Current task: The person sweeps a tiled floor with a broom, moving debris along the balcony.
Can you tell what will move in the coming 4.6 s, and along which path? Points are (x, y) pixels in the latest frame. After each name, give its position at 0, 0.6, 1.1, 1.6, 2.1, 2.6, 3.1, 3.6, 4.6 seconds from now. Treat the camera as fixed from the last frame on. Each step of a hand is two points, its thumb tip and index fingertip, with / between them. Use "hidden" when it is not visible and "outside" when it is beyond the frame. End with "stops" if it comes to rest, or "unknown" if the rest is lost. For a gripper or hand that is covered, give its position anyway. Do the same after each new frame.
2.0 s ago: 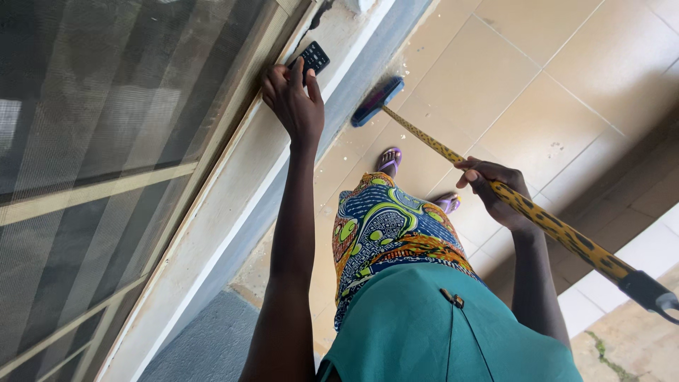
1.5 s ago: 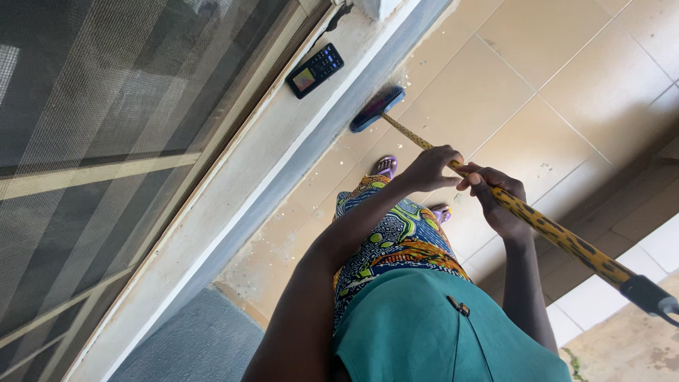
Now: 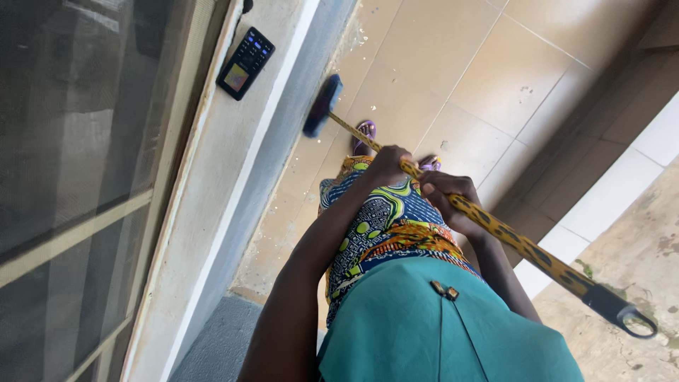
broom with yellow leopard-print handle: (410, 169) (426, 159) (429, 191) (440, 146) (462, 178) (471, 183) (478, 155) (446, 183) (400, 185)
left hand: (412, 170)/(412, 167) (430, 159)/(419, 156) (418, 201)/(418, 194) (432, 144)/(434, 135) (447, 182)/(450, 172) (461, 187)/(461, 178) (473, 160)/(474, 146) (444, 185)/(432, 180) (402, 180)/(394, 174)
right hand: (423, 187)/(424, 197) (445, 179)/(441, 190) (453, 199)/(444, 211) (453, 156)/(445, 166) (506, 196)/(484, 209) (506, 192)/(485, 203) (506, 172)/(490, 168) (468, 193)/(459, 209) (408, 219)/(403, 218)

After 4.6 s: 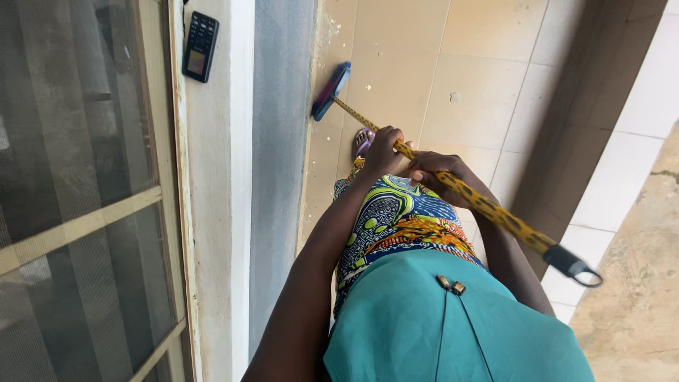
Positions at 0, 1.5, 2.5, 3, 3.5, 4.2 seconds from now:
broom with yellow leopard-print handle: (404, 150) (418, 170) (422, 143) (409, 90) (445, 146) (481, 137)
left hand: (409, 145)/(400, 141) (423, 171)/(412, 171) (432, 148)/(436, 139) (408, 100)/(408, 78) (445, 160)/(446, 149) (475, 146)/(469, 140)
right hand: (415, 176)/(413, 178) (437, 181)/(431, 188) (439, 142)/(429, 153) (420, 96)/(412, 102) (473, 142)/(457, 149) (516, 136)/(500, 149)

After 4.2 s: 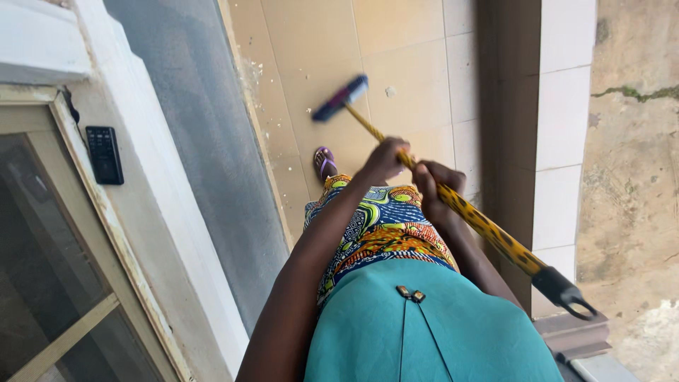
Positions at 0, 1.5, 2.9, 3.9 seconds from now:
broom with yellow leopard-print handle: (405, 159) (463, 135) (509, 150) (506, 145)
left hand: (413, 159)/(406, 155) (448, 136)/(449, 125) (491, 160)/(481, 156) (492, 148)/(480, 147)
right hand: (422, 165)/(415, 179) (500, 147)/(486, 161) (570, 158)/(549, 172) (560, 155)/(540, 167)

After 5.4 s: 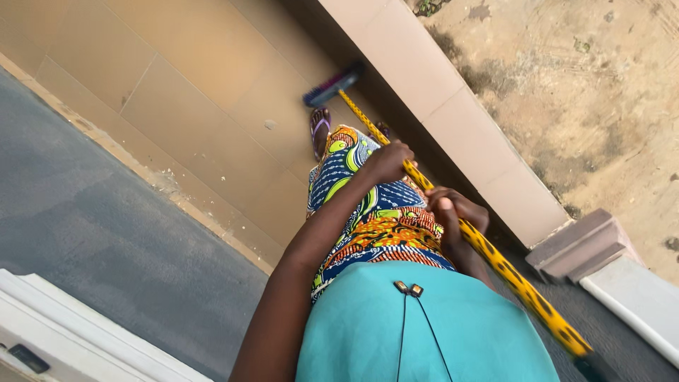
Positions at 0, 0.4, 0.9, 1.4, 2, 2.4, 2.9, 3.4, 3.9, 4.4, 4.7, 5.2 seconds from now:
broom with yellow leopard-print handle: (412, 171) (420, 179) (334, 117) (355, 170) (319, 151) (335, 168) (317, 162) (345, 164) (369, 162) (362, 140) (368, 128) (408, 166)
left hand: (413, 170)/(405, 170) (419, 180)/(415, 175) (351, 108)/(333, 95) (373, 162)/(366, 160) (334, 146)/(324, 138) (355, 163)/(347, 159) (332, 149)/(325, 148) (355, 153)/(349, 152) (377, 156)/(375, 147) (369, 135)/(364, 125) (374, 125)/(366, 111) (409, 163)/(410, 157)
right hand: (446, 201)/(437, 218) (449, 196)/(440, 213) (339, 137)/(337, 147) (360, 188)/(357, 199) (320, 167)/(322, 176) (335, 184)/(336, 195) (309, 183)/(315, 195) (353, 188)/(352, 195) (375, 181)/(372, 190) (379, 166)/(378, 176) (374, 143)/(370, 157) (424, 188)/(417, 196)

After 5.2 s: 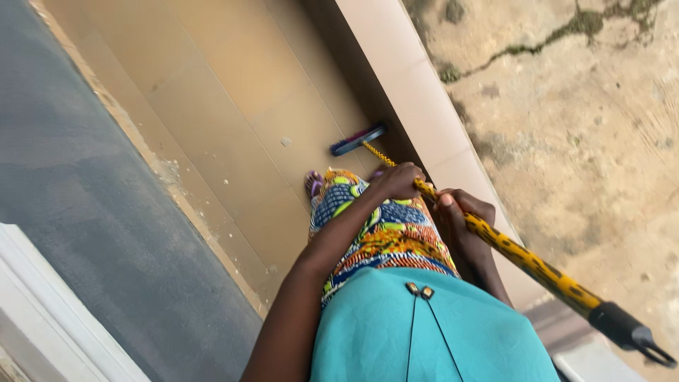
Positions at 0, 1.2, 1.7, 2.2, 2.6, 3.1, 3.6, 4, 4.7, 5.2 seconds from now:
broom with yellow leopard-print handle: (422, 187) (354, 156) (368, 198) (321, 172) (343, 219) (319, 209) (330, 233) (268, 224) (246, 226) (245, 267)
left hand: (417, 191)/(418, 186) (363, 156)/(355, 137) (380, 197)/(376, 187) (334, 167)/(323, 149) (357, 208)/(352, 201) (330, 199)/(319, 181) (344, 219)/(338, 210) (288, 207)/(277, 193) (269, 202)/(262, 203) (278, 237)/(270, 242)
right hand: (445, 198)/(435, 206) (357, 168)/(357, 175) (379, 205)/(373, 219) (323, 193)/(324, 201) (344, 231)/(343, 243) (310, 236)/(316, 240) (325, 255)/(330, 268) (257, 258)/(266, 257) (234, 270)/(244, 261) (216, 323)/(226, 312)

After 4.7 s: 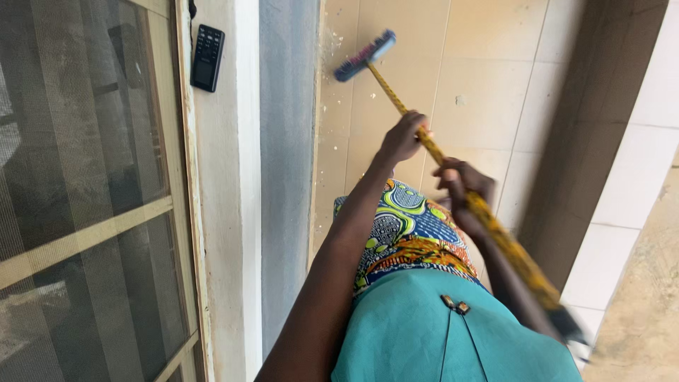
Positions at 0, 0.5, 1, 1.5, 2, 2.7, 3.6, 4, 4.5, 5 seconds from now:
broom with yellow leopard-print handle: (425, 139) (398, 174) (392, 186) (396, 174) (440, 184) (424, 194) (378, 223) (399, 233) (382, 232) (412, 231)
left hand: (430, 134)/(422, 130) (408, 169)/(394, 169) (398, 188)/(389, 157) (401, 172)/(392, 173) (441, 188)/(435, 186) (420, 192)/(419, 190) (377, 207)/(373, 202) (397, 221)/(396, 216) (381, 218)/(372, 211) (409, 217)/(405, 213)
right hand: (448, 168)/(439, 167) (411, 203)/(409, 200) (405, 205)/(403, 199) (419, 206)/(417, 207) (482, 213)/(472, 216) (465, 205)/(455, 223) (404, 254)/(399, 260) (423, 257)/(423, 269) (398, 262)/(396, 264) (438, 258)/(428, 258)

